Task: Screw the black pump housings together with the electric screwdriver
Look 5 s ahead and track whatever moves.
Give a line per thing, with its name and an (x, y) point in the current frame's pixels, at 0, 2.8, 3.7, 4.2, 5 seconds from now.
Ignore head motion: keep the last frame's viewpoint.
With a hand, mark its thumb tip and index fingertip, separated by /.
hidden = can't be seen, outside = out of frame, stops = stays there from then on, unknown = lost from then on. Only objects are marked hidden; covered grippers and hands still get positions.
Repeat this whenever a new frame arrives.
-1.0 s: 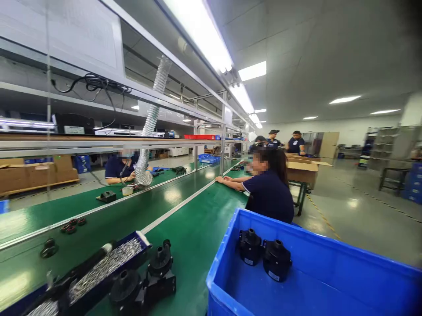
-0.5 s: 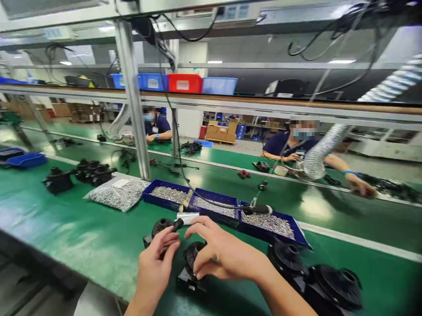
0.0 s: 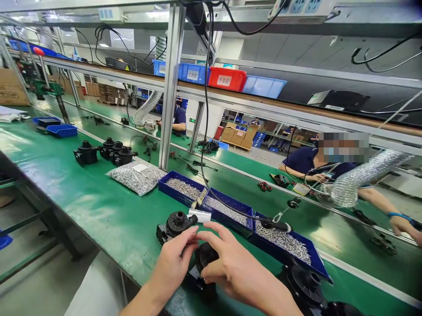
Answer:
black pump housing: (205, 266) (212, 255) stops
left hand: (194, 242)/(200, 228) (187, 192)/(180, 194) (169, 216)/(180, 205) (173, 211)/(179, 206) (194, 197)/(193, 191)
right hand: (208, 275)/(206, 285) (203, 202)/(199, 199) (187, 194)/(189, 194) (193, 196)/(194, 203) (194, 192)/(192, 198)

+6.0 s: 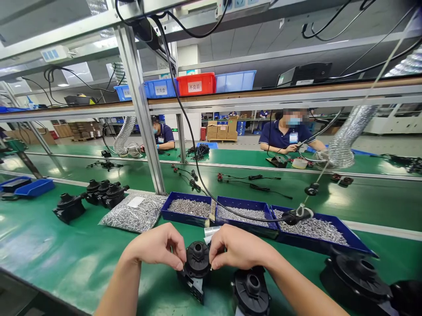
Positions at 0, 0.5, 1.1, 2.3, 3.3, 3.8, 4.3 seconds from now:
black pump housing: (196, 266) (195, 262) (196, 258) (194, 281) (191, 270) (180, 237) (180, 237)
left hand: (183, 275)/(185, 264) (186, 274)/(187, 266) (186, 273)/(188, 272) (190, 296)/(208, 255) (188, 282)/(203, 242) (226, 284)/(225, 250) outside/(274, 304)
right hand: (215, 271)/(210, 267) (203, 272)/(207, 271) (215, 234)/(217, 235) (209, 265)/(192, 244) (220, 241)/(200, 220) (331, 185)/(372, 161) (300, 238)/(283, 216)

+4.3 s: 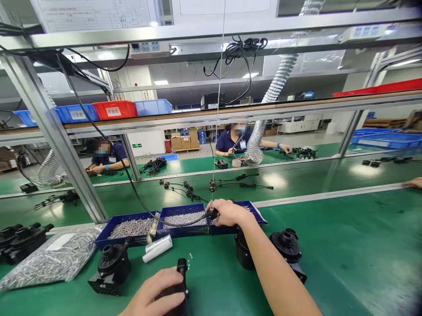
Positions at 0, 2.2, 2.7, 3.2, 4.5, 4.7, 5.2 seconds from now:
black electric screwdriver: (215, 213) hidden hidden (200, 214) (188, 221) stops
black pump housing: (173, 294) hidden hidden hidden (190, 272) (190, 271) (186, 275)

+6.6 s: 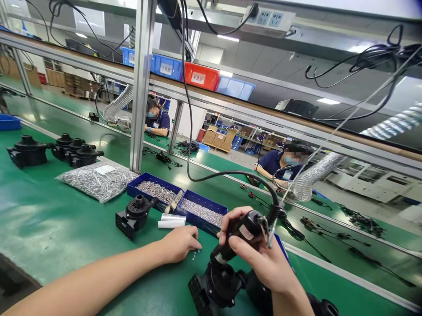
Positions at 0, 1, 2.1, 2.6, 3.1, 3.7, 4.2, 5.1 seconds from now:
black electric screwdriver: (239, 239) (259, 246) (263, 248) (264, 248) (261, 255) (238, 241) (248, 249) (255, 250)
black pump housing: (218, 287) (218, 287) (233, 311) (229, 315) outside outside outside outside
left hand: (192, 247)/(200, 252) (212, 274)/(201, 280) (209, 293)/(212, 290) (206, 292)/(213, 287) (209, 294)/(214, 291) outside/(212, 290) unknown
right hand: (229, 232)/(228, 218) (241, 227)/(260, 238) (248, 234)/(251, 236) (255, 239)/(256, 230) (248, 258)/(246, 242) (255, 237)/(230, 214) (255, 273)/(234, 231) (279, 246)/(245, 235)

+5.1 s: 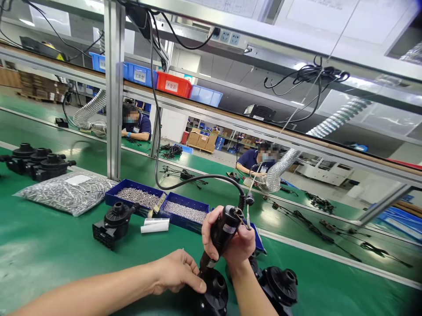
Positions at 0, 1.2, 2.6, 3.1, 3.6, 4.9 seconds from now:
black electric screwdriver: (222, 234) (227, 239) hidden hidden (226, 219) (216, 221)
black pump housing: (211, 295) (213, 297) hidden hidden (197, 267) (203, 274)
right hand: (239, 228)/(214, 223) (223, 264)/(219, 240) unknown

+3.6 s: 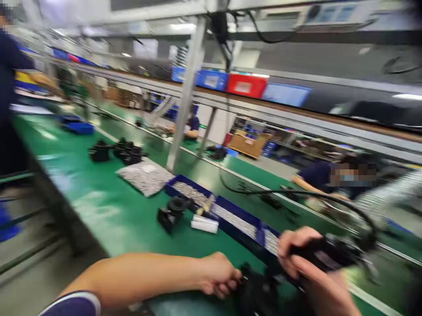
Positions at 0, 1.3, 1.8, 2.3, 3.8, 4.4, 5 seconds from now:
black electric screwdriver: (320, 256) (304, 253) (300, 256) (300, 258) (302, 250) (301, 250) (316, 256)
black pump housing: (258, 294) (266, 306) (265, 307) (266, 312) (264, 309) (268, 310) (268, 309)
left hand: (261, 283)/(246, 291) (256, 302)/(248, 292) (257, 302)/(246, 286) (258, 303)/(246, 286) (251, 291)/(239, 291) (272, 315)/(246, 293) (271, 307)/(246, 282)
right hand: (299, 260)/(300, 250) (284, 245)/(290, 239) (276, 245)/(283, 244) (275, 248)/(279, 242) (284, 228)/(291, 229) (280, 230)/(286, 229) (297, 234)/(304, 233)

